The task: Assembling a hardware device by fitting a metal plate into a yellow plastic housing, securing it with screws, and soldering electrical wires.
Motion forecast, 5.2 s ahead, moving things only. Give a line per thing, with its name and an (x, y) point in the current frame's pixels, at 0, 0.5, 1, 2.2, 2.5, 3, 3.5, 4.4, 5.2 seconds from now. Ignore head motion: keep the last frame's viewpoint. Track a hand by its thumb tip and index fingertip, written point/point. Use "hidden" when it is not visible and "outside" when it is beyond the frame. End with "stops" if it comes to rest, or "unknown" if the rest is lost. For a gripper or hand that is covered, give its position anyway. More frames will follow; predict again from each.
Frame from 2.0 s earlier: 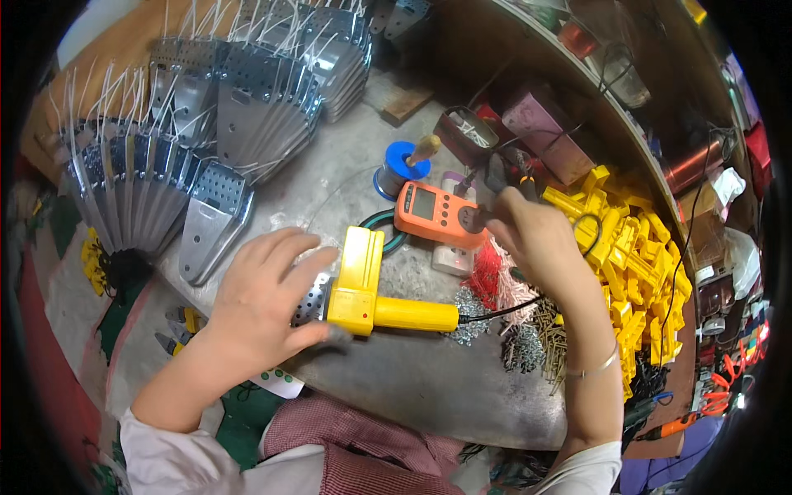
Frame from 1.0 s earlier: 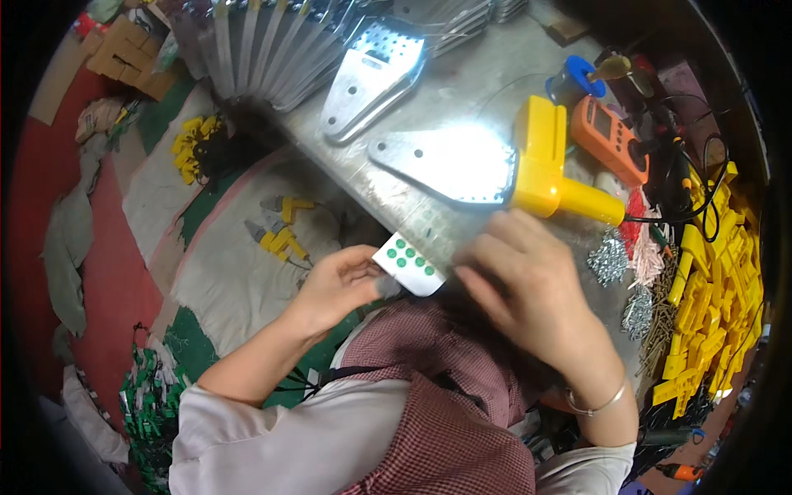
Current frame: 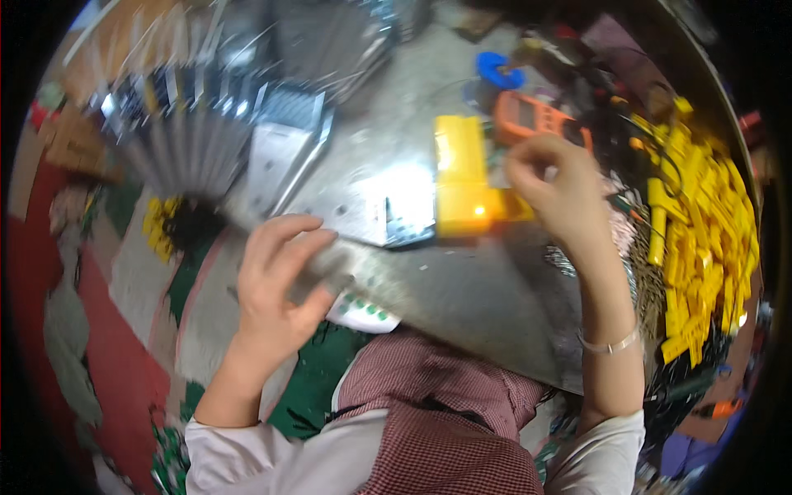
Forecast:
assembled yellow heating tool with cord: (463, 202) (465, 200) (318, 315) hidden hidden hidden hidden hidden hidden
perforated metal heating plate: (285, 146) (285, 146) hidden (286, 137) (266, 170) (534, 323) (545, 325) (529, 320) (567, 329)
left hand: (331, 282)/(327, 239) (404, 248)/(432, 192) (330, 391)/(394, 255) (267, 158)/(253, 136) (253, 208)/(236, 179) (493, 364)/(550, 304) (542, 348)/(584, 281) (542, 358)/(592, 323) (575, 370)/(606, 268)
right hand: (514, 167)/(510, 164) (585, 111)/(591, 107) (671, 139)/(644, 118) outside (563, 416)/(561, 403) (588, 161)/(602, 161) (642, 249)/(635, 245) (579, 355)/(583, 355) (702, 219)/(726, 193)

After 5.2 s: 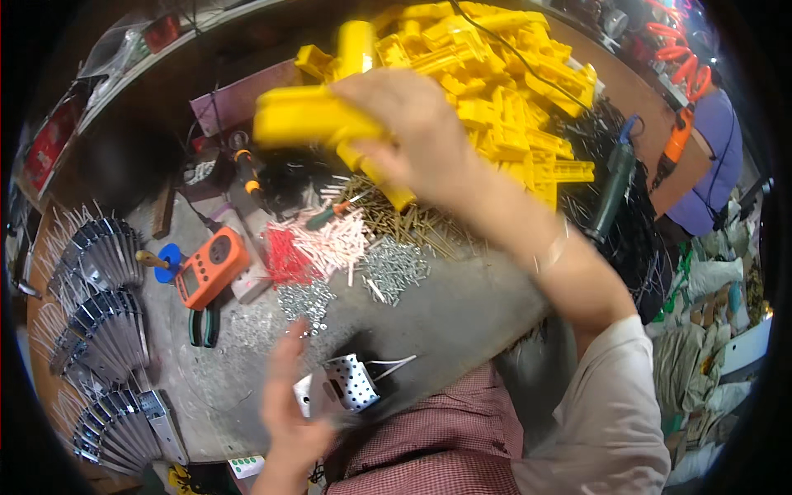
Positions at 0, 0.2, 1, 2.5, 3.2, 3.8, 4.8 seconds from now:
yellow plastic housing half: (328, 118) (248, 410) (310, 387) (346, 372) (341, 382) (411, 346) (400, 354)
left hand: (364, 413)/(293, 331) (238, 408)/(244, 330) (320, 409)/(292, 361) (366, 406)/(330, 357) (353, 384)/(333, 351) (391, 411)/(358, 341) (386, 407)/(357, 331)
right hand: (357, 142)/(334, 90) (318, 436)/(276, 430) (474, 246)/(483, 239) (389, 368)/(381, 348) (364, 398)/(352, 378) (447, 341)/(434, 326) (422, 384)/(425, 339)

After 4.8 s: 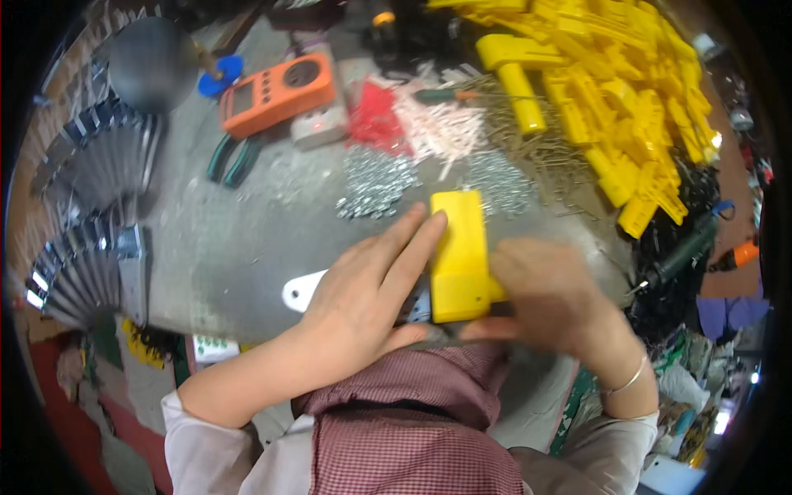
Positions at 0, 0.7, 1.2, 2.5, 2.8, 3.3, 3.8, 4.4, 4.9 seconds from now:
perforated metal heating plate: (371, 298) (309, 293) (322, 293) (344, 300) (344, 300) (344, 300) (344, 300) (326, 298) (329, 298)
yellow plastic housing half: (464, 282) (434, 285) (444, 283) (431, 288) stops
dark green electric screwdriver: (683, 250) (687, 237) (625, 256) (575, 264) (574, 264) (583, 264) (586, 262) (593, 269) (594, 277)
left hand: (415, 336)/(439, 233) (407, 335)/(471, 262) (414, 333)/(479, 252) (323, 226)/(329, 213) (319, 220)/(325, 210) (326, 204)/(328, 198) (355, 268)/(346, 258) (375, 313)/(380, 293) (372, 318)/(388, 293)
right hand: (469, 327)/(494, 277) (662, 246)/(700, 252) (679, 240)/(654, 206) (634, 245)/(612, 219) (633, 247)/(613, 220) (636, 248)/(615, 221) (641, 249)/(618, 222) (645, 250)/(622, 228) (646, 249)/(622, 229)

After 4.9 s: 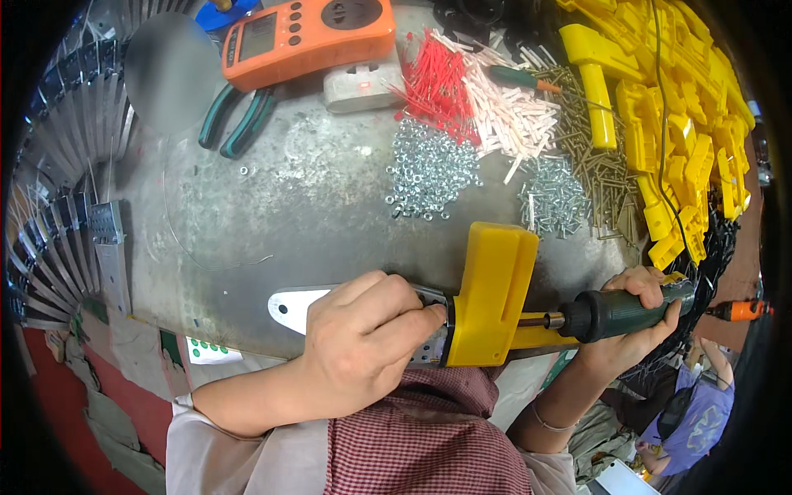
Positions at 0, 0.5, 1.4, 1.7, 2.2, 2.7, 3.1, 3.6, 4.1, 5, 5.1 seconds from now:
perforated metal heating plate: (365, 319) (378, 329) (383, 321) (383, 321) (362, 302) (365, 307) (366, 302) (388, 314) (391, 309) (303, 253) (302, 265)
yellow plastic housing half: (490, 319) (490, 319) (490, 319) (490, 319) (490, 319) (490, 319) (471, 313) (446, 300) (512, 350) (435, 303) (435, 303)
dark green electric screwdriver: (622, 312) (633, 319) (610, 342) (607, 337) (608, 337) (605, 341) (595, 355) (673, 298) stops
left hand: (409, 338)/(434, 314) (439, 357)/(442, 288) (373, 219)/(380, 205) (378, 250)/(386, 243) (398, 350)/(402, 349) (392, 358)/(408, 347) (381, 351)/(398, 348) (384, 346)/(385, 279) (371, 335)/(410, 257) (308, 296)/(303, 212) (305, 296)/(289, 220)
right hand: (676, 303)/(662, 278) (685, 323)/(677, 292) (654, 348)/(649, 313) (654, 345)/(648, 311) (656, 344)/(648, 316) (656, 343)/(646, 316) (656, 362)/(648, 333) (654, 300)/(679, 298) (572, 311)/(574, 297) (709, 261)/(710, 261) (722, 265)/(724, 264)

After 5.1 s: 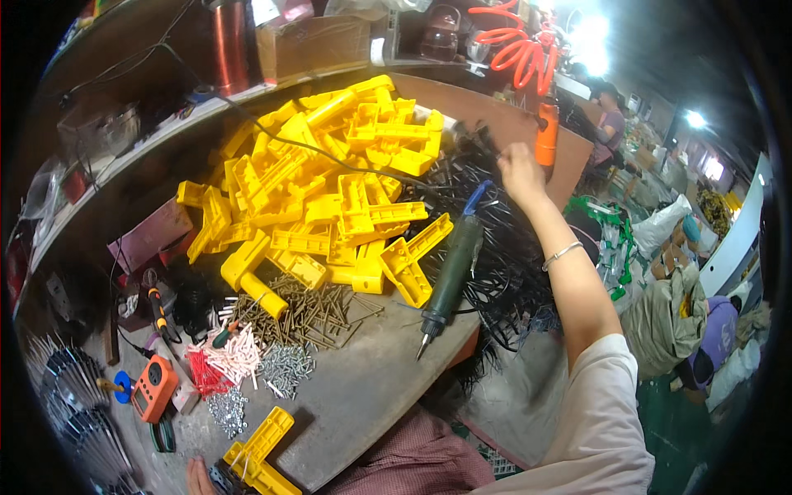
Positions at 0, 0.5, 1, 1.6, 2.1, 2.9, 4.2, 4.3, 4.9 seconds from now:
perforated metal heating plate: (220, 478) (202, 483) stops
black power cord: (493, 167) (285, 340) (338, 377) (374, 378) (364, 370) (351, 372) (347, 377) (345, 377) (337, 380)
white insulating sleeve: hidden hidden hidden hidden hidden (243, 415) (281, 429) (285, 430) (274, 441)
left hand: (244, 494)/(199, 462) (364, 494)/(318, 438) (328, 486)/(322, 476) (268, 469)/(268, 459) (238, 378)/(239, 367) (255, 425)/(251, 410) (242, 394)/(237, 386) (249, 388)/(245, 383) (244, 436)/(241, 425)
right hand: (499, 161)/(501, 156) (290, 384)/(265, 334) (360, 367)/(341, 336) (355, 443)/(358, 445) (309, 421)/(312, 419) (293, 417)/(301, 416) (301, 415)/(304, 408) (301, 419)/(304, 413) (289, 432)/(289, 428)

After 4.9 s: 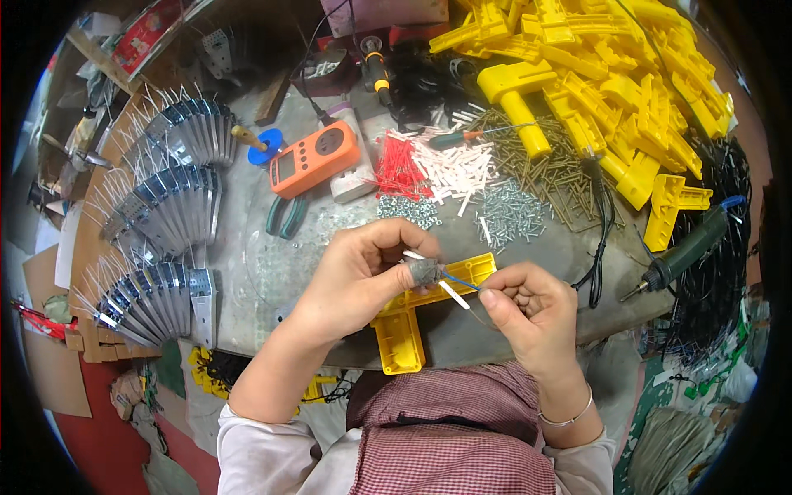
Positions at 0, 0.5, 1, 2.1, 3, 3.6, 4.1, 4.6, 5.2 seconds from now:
black power cord: (587, 272) (581, 284) (576, 285) (570, 286) (554, 295) (556, 307) (574, 297) (561, 301) (560, 281)
white insulating sleeve: (454, 295) (446, 315) (465, 328) (460, 313) hidden hidden hidden hidden hidden
white insulating sleeve: (416, 256) (435, 288) (478, 303) (483, 297) hidden hidden hidden hidden hidden
left hand: (432, 273)/(430, 254) (412, 298)/(436, 279) (447, 307)/(458, 295) (445, 333)/(455, 316) (427, 370)/(420, 360) (431, 410)/(418, 405) (435, 350)/(416, 337) (474, 408)/(436, 413) (268, 403)/(270, 379)
right hand: (483, 295)/(483, 289) (470, 304)/(479, 299) (483, 311)/(494, 293) (475, 307)/(481, 294) (450, 364)/(461, 355) (454, 411)/(461, 390) (476, 364)/(486, 357) (488, 401)/(492, 393) (489, 352)/(489, 351)

